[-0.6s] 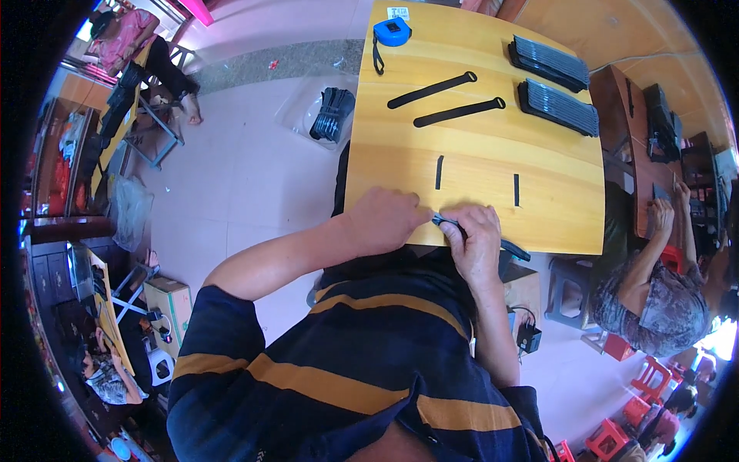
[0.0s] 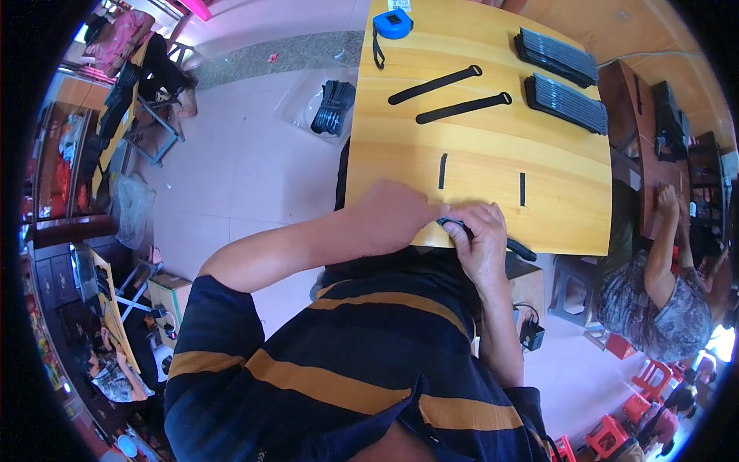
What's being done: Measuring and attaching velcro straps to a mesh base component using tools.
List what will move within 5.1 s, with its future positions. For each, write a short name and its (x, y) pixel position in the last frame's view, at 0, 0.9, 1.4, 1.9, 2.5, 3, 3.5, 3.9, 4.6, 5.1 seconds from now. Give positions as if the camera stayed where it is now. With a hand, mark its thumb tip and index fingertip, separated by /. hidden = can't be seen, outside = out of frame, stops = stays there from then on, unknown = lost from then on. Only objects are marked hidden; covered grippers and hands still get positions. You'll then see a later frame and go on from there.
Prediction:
stack of black velcro straps: (464, 229) (509, 240) (519, 212) (525, 222) (520, 230) (507, 249) (479, 280) (521, 267) (525, 261) (511, 245)
single black velcro strap: hidden hidden hidden hidden hidden hidden (507, 150) (647, 134) (572, 177) (579, 173)
thin metal pick tool: hidden hidden hidden hidden hidden hidden hidden (562, 62) (535, 140) (520, 142)
left hand: (415, 221)/(439, 210) (422, 215)/(433, 211) (449, 225)/(465, 217) (448, 238)/(473, 231) (471, 275)/(467, 255) (461, 312)/(457, 300) (418, 56)/(403, 45) (567, 87)/(524, 57) (533, 151)/(515, 151) (513, 148)/(507, 141)
right hand: (448, 227)/(449, 217) (447, 220)/(461, 204) (473, 232)/(466, 229) (474, 239)/(465, 235) (479, 254)/(459, 246) (463, 316)/(453, 313) (492, 329)/(491, 336) (506, 327)/(496, 333) (494, 308)/(479, 312) (471, 288)/(462, 292)

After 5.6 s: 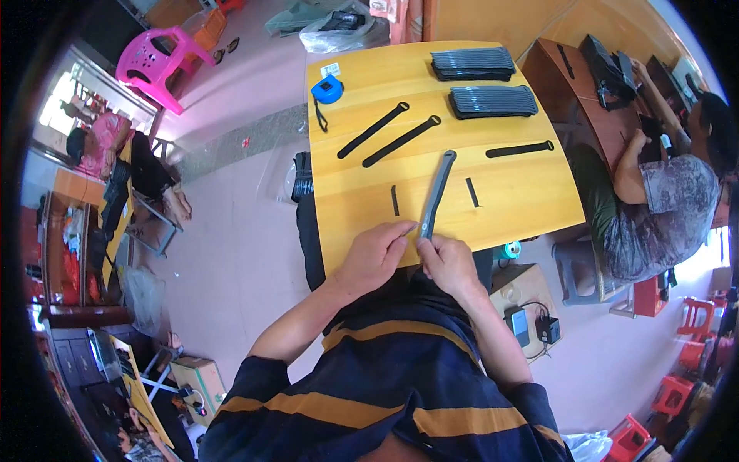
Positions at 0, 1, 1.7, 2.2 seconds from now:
stack of black velcro straps: (435, 196) (411, 212) (426, 238) (425, 241)
thin metal pick tool: (437, 173) (397, 243) (399, 242) (405, 243)
left hand: (403, 240)/(412, 223) (391, 254)/(397, 239) (387, 256)/(393, 246) (386, 259)/(389, 251)
right hand: (421, 240)/(424, 255) (429, 210)/(412, 193) (431, 244)/(430, 229) (426, 245)/(429, 238)

